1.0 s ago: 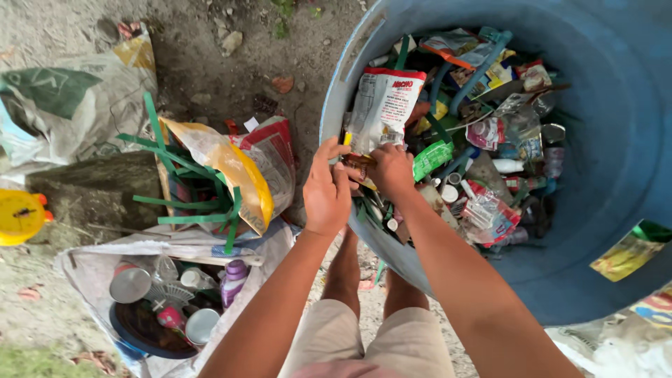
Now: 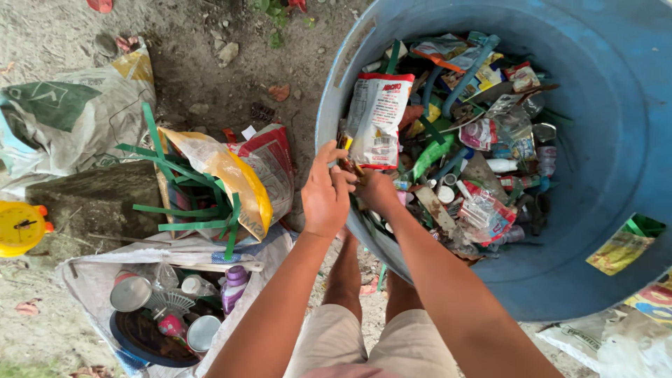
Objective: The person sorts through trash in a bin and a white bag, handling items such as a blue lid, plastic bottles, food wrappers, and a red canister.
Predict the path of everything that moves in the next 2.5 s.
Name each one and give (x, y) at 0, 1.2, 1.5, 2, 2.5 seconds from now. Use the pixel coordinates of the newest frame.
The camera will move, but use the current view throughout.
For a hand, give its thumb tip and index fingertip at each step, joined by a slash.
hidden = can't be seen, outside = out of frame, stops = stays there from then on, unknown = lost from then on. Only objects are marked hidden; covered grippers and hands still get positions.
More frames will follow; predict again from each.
bunch of food wrappers (white-red pouch and yellow-brown sachets): (375, 126) (376, 107) (432, 145) (503, 185) (525, 201)
left hand: (335, 167)/(333, 141) (340, 170)/(337, 144) (368, 171)/(349, 143) (479, 215)/(465, 186) (506, 210)/(506, 196)
right hand: (353, 188)/(356, 174) (355, 147)/(362, 138) (413, 179)/(416, 166) (475, 219)/(468, 207) (529, 225)/(534, 202)

